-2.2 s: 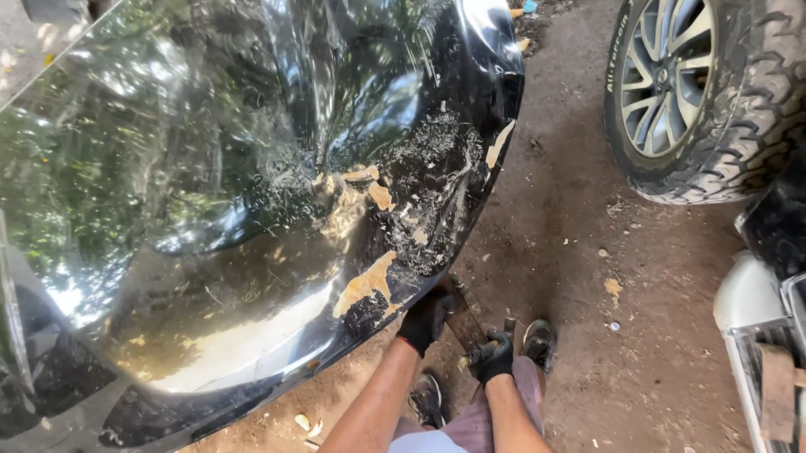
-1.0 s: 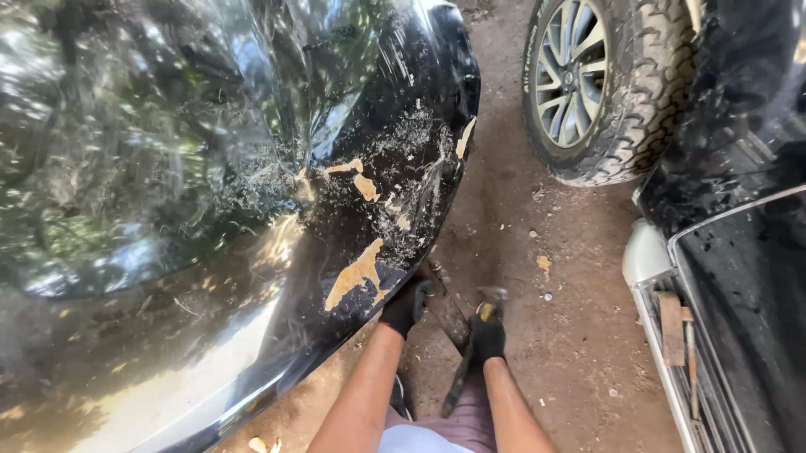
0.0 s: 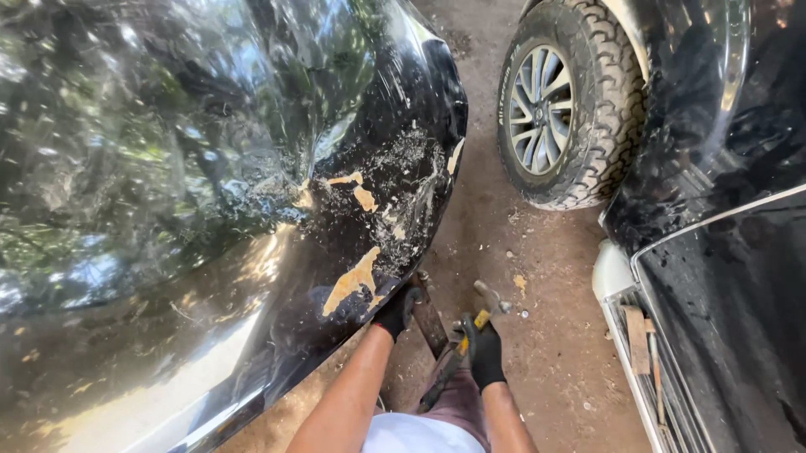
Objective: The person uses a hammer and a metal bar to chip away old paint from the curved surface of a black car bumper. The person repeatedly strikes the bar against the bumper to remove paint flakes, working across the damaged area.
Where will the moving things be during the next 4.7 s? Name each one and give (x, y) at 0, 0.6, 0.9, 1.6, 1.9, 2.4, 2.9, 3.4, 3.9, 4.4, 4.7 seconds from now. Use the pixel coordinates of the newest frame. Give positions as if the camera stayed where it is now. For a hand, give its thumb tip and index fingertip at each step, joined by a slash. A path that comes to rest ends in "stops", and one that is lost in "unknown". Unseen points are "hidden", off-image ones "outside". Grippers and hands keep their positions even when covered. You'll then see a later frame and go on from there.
hammer with yellow and black handle: (466, 340) (432, 297) (426, 288) (460, 324) (477, 336) (499, 308) (515, 298) (516, 273) (502, 272) stops
flat rusty metal bar: (427, 317) (427, 335) (429, 334) (437, 321) (451, 322) (466, 286) (470, 275) (478, 253) (472, 258) stops
left hand: (419, 289)/(423, 276) (413, 274)/(416, 264) (415, 272)/(417, 258) (429, 288)/(432, 279) (436, 293)/(434, 295) (451, 283)/(453, 282) (453, 267)/(459, 260) (459, 240)/(464, 226) (454, 247)/(453, 249) (448, 232)/(447, 229) (450, 242)/(443, 234)
right hand: (466, 317)/(463, 317) (422, 289)/(426, 281) (418, 285)/(421, 272) (447, 303)/(447, 304) (466, 309)/(464, 316) (488, 287)/(486, 292) (517, 269)/(509, 274) (514, 243)/(514, 243) (500, 257)/(501, 255) (494, 254)/(496, 252) (491, 254)/(494, 253)

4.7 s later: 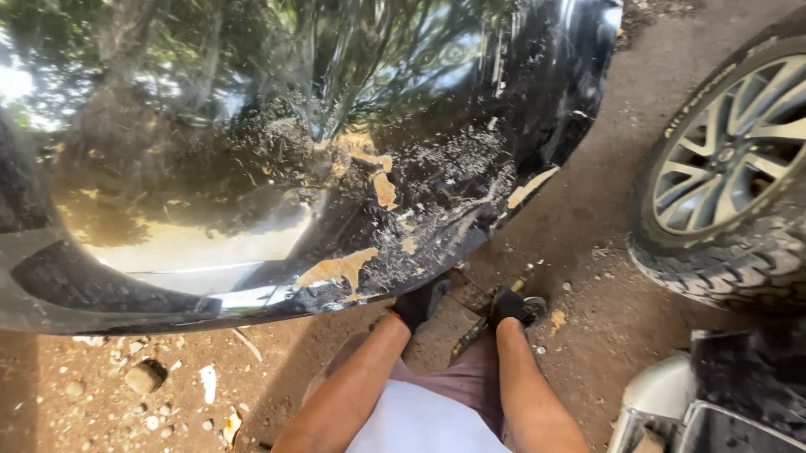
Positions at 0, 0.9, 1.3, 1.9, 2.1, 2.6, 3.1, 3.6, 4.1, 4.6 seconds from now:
hammer with yellow and black handle: (492, 315) (516, 319) (493, 328) (397, 296) (397, 299) (412, 316) (400, 305) (400, 272) (398, 307) (396, 317)
flat rusty metal bar: (467, 292) (460, 300) (454, 302) (446, 300) (443, 299) (443, 291) (444, 302) (435, 297) hidden hidden
left hand: (446, 283)/(445, 270) (439, 280)/(440, 281) (443, 278)/(443, 283) (439, 260)/(443, 252) (443, 261)/(446, 247) (442, 262)/(442, 243) (440, 261)/(447, 250) (435, 258)/(437, 245) (432, 256)/(437, 244) (402, 253)/(410, 244)
right hand: (495, 297)/(498, 297) (514, 300)/(514, 293) (486, 321)/(484, 315) (397, 298)/(395, 284) (401, 299)/(398, 289) (415, 308)/(408, 302) (399, 300)/(394, 293) (402, 276)/(392, 272) (399, 307)/(400, 299) (397, 316)/(397, 309)

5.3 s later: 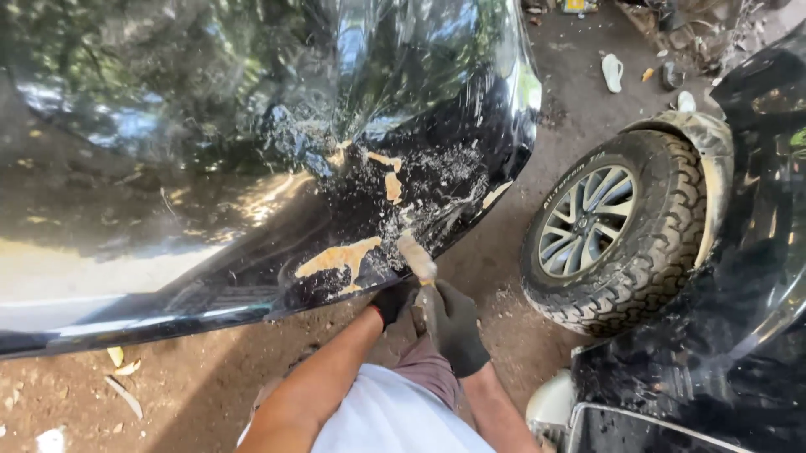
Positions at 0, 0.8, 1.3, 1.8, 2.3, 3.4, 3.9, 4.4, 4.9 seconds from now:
hammer with yellow and black handle: (426, 289) (467, 344) (467, 367) (479, 355) (468, 356) (449, 346) (443, 336) (483, 305) (426, 196)
flat rusty metal bar: (418, 315) (429, 323) (441, 331) (450, 325) (443, 319) (420, 324) (415, 295) (403, 303) (400, 300)
left hand: (421, 268)/(428, 263) (422, 305)/(420, 312) (424, 321)/(437, 311) (429, 319)/(440, 309) (437, 307)/(444, 297) (410, 301)/(411, 305) (421, 292)/(419, 282) (406, 293)/(401, 286) (405, 292)/(401, 286)
right hand: (427, 288)/(422, 288) (456, 318)/(457, 321) (457, 337)/(452, 349) (479, 323)/(480, 335) (486, 338)/(480, 337) (448, 323)/(443, 329) (445, 313)/(437, 313) (465, 309)/(457, 296) (415, 193)/(417, 171)

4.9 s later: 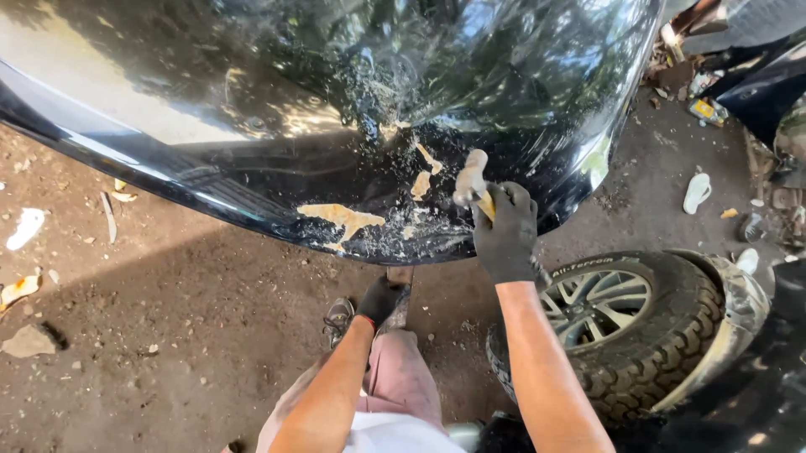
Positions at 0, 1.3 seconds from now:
hammer with yellow and black handle: (486, 211) (461, 231)
flat rusty metal bar: (398, 289) (405, 275)
left hand: (406, 285)/(404, 278) (410, 244)/(411, 228)
right hand: (479, 204)/(490, 186) (456, 238)/(462, 223)

